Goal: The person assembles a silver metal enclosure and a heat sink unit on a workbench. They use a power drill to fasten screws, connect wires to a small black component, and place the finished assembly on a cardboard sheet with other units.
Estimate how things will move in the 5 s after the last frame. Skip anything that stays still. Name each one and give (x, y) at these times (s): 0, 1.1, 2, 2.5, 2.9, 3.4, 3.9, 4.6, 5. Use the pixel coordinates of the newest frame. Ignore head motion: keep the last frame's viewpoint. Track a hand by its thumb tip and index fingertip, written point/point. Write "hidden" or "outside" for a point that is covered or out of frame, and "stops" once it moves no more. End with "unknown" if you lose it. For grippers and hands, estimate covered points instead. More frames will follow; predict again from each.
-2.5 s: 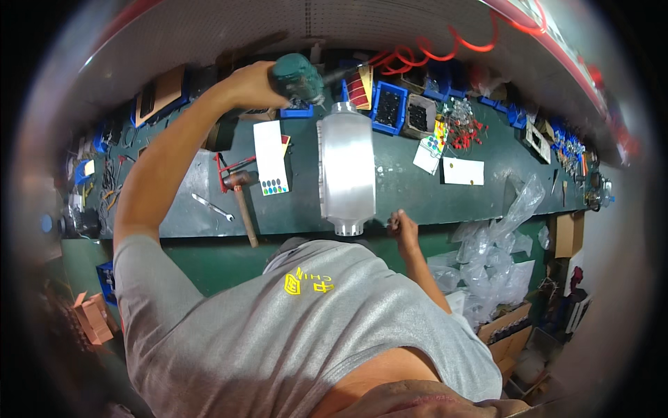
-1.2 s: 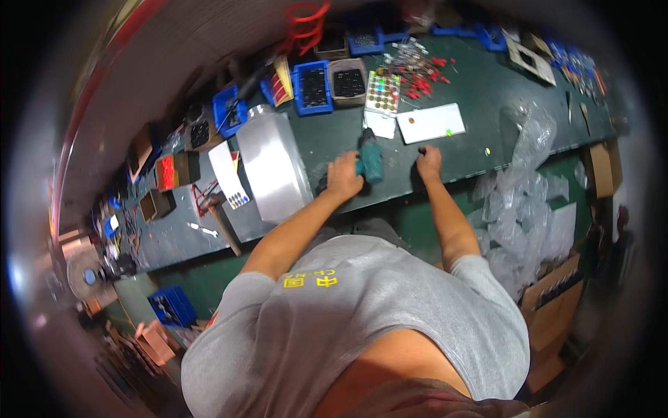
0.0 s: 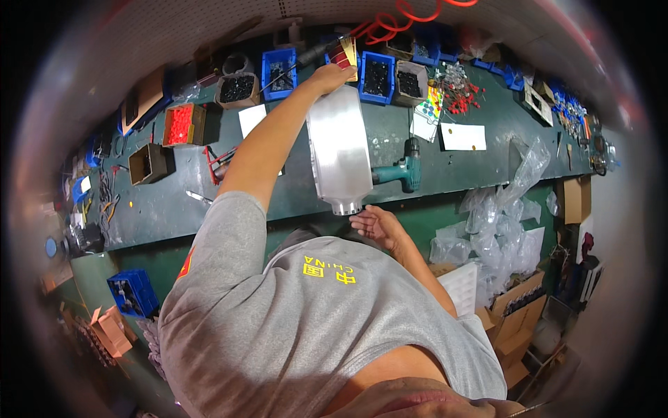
smooth silver enclosure cover: (339, 146) (329, 147) (190, 197) (191, 206) stops
left hand: (355, 69)/(342, 79) (342, 77)/(334, 82) (165, 137)/(165, 142) (174, 159)/(175, 157) (182, 153)/(181, 152) (177, 216)/(178, 215) (238, 277)/(239, 275) (233, 324)/(236, 323) (199, 314)/(201, 313)
right hand: (368, 207)/(358, 214) (363, 205)/(354, 207) (371, 198)/(370, 202) (358, 204)/(356, 207) (355, 207)/(355, 209) (352, 199)/(349, 201) (350, 198)/(349, 199) (339, 207)/(335, 216) (203, 222)/(208, 228)

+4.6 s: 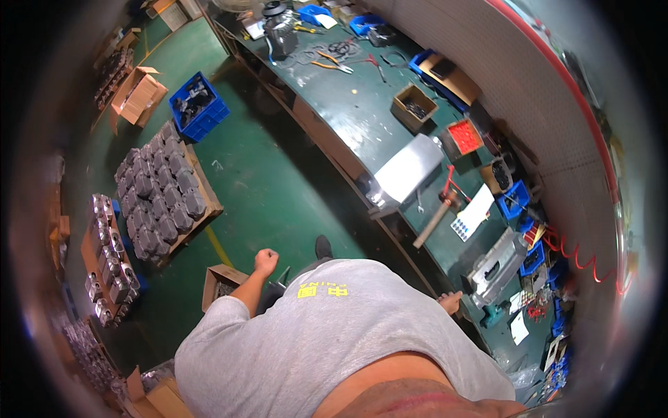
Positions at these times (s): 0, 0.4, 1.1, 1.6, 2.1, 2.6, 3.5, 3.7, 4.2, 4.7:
finned heat sink unit with black fan: (280, 33) (280, 33) (280, 33) (281, 34) (282, 52) (331, 85) (479, 256) (493, 265) (502, 253) (494, 254)
left hand: (275, 255)/(275, 256) (259, 209)/(260, 211) (253, 85)/(257, 92) (264, 51)/(285, 53) (272, 55)/(288, 58) (327, 70)/(347, 86) (491, 218)/(487, 243) (509, 233)/(503, 250) (526, 247)/(520, 218) (516, 252)/(513, 220)
right hand: (462, 291)/(448, 292) (412, 195)/(403, 200) (306, 27)/(306, 32) (279, 14)/(290, 15) (277, 50)/(287, 43) (318, 107)/(329, 92) (455, 273)/(468, 281) (466, 279)/(471, 272) (482, 252)/(480, 243) (487, 263)/(485, 260)

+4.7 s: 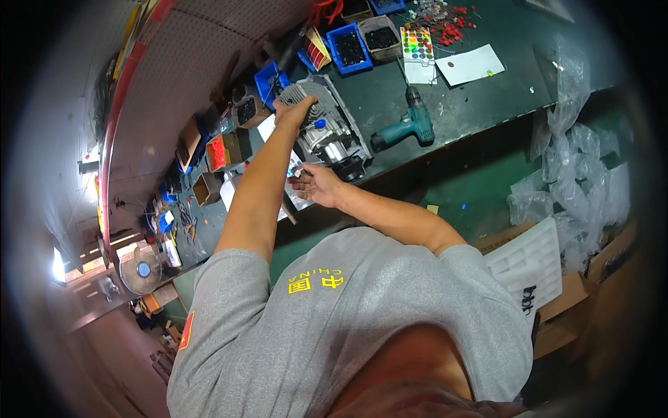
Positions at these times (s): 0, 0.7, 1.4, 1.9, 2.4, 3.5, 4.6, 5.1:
left hand: (313, 101)/(280, 102) (318, 85)/(279, 81) (337, 171)/(338, 173) (346, 173)/(344, 163) (347, 171)/(344, 160) (342, 163)/(345, 161) (338, 165)/(336, 163) (334, 166)/(337, 164)
right hand: (304, 164)/(295, 172) (362, 154)/(358, 159) (320, 127)/(333, 87) (318, 117)/(330, 78) (316, 119)/(323, 82) (320, 114)/(338, 83) (371, 146)/(380, 145) (367, 145)/(376, 149)

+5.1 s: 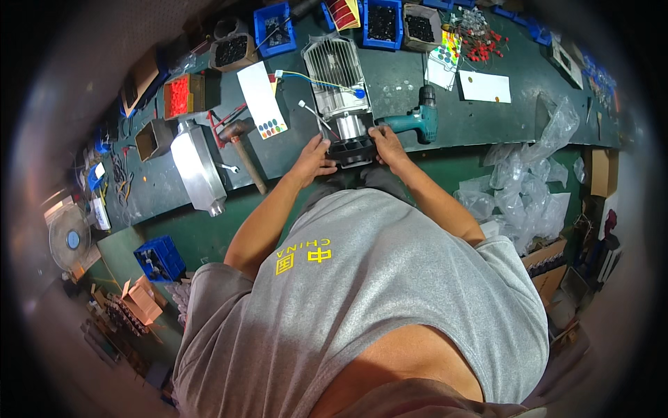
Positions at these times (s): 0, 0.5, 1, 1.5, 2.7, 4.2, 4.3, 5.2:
left hand: (329, 141)/(325, 136) (331, 141)/(323, 136) (336, 140)/(326, 131) (335, 140)/(325, 131) (297, 122)/(286, 108) (249, 149)/(249, 145) (256, 153)/(255, 150) (285, 202)/(285, 200)
right hand: (371, 128)/(374, 133) (372, 128)/(374, 131) (374, 132)/(378, 132) (374, 131)/(378, 130) (422, 173)/(421, 175) (420, 60)/(422, 59) (419, 49)/(419, 47) outside

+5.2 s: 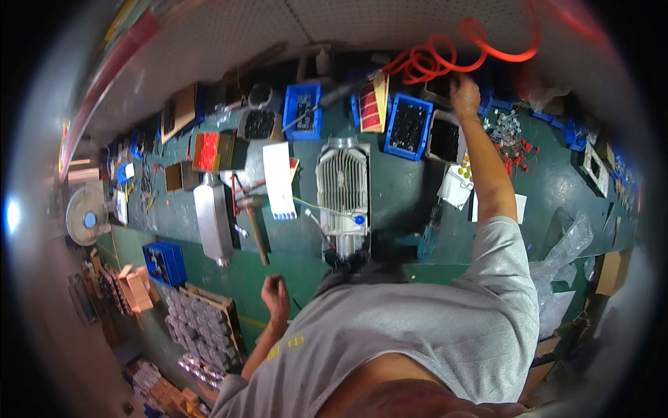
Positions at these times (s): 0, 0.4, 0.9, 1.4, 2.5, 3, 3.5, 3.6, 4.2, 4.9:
left hand: (280, 280)/(281, 278) (299, 246)/(298, 238) (319, 271)/(320, 262) (320, 233)/(321, 236) (324, 234)/(317, 237) (326, 233)/(321, 235) (323, 228)/(320, 230) (322, 228)/(320, 229) (313, 254)/(313, 256) (300, 261)/(301, 261)
right hand: (454, 82)/(455, 77) (390, 201)/(393, 194) (326, 264)/(328, 259) (347, 265)/(347, 258) (378, 255)/(375, 251) (376, 255)/(373, 251) (378, 252)/(375, 247) (380, 250)/(377, 245) (471, 183)/(475, 175) (542, 137)/(537, 146)

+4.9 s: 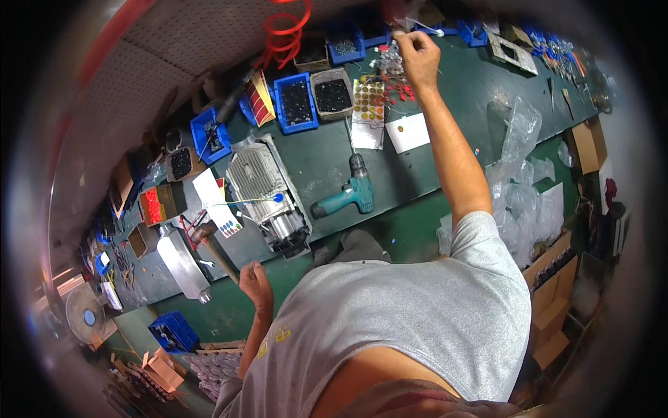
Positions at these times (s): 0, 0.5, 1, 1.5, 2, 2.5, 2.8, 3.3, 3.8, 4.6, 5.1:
short wire with white connector: (420, 27) (324, 207) (308, 198) (294, 218) (250, 266) (205, 281) (202, 297) (220, 277) (243, 215) (254, 177) (253, 178)
thin metal tool: hidden hidden (387, 131) (412, 118) (335, 151) (219, 263) (212, 261) (214, 245) (237, 194) (252, 148) (245, 148)
left hand: (257, 264)/(258, 265) (316, 179)/(324, 177) (303, 215)/(313, 213) (289, 235)/(303, 234) (248, 270)/(261, 265) (208, 289)/(214, 279) (200, 301)/(207, 290) (221, 283)/(220, 272) (247, 224)/(248, 227) (254, 183)/(260, 187) (257, 185)/(263, 191)
right hand: (398, 37)/(401, 47) (330, 221)/(341, 220) (377, 146)/(381, 144) (412, 114)/(411, 112) (342, 148)/(337, 146) (228, 253)/(224, 256) (211, 258)/(209, 256) (204, 241)/(202, 236) (235, 189)/(235, 186) (263, 152)/(259, 142) (255, 154)/(250, 144)

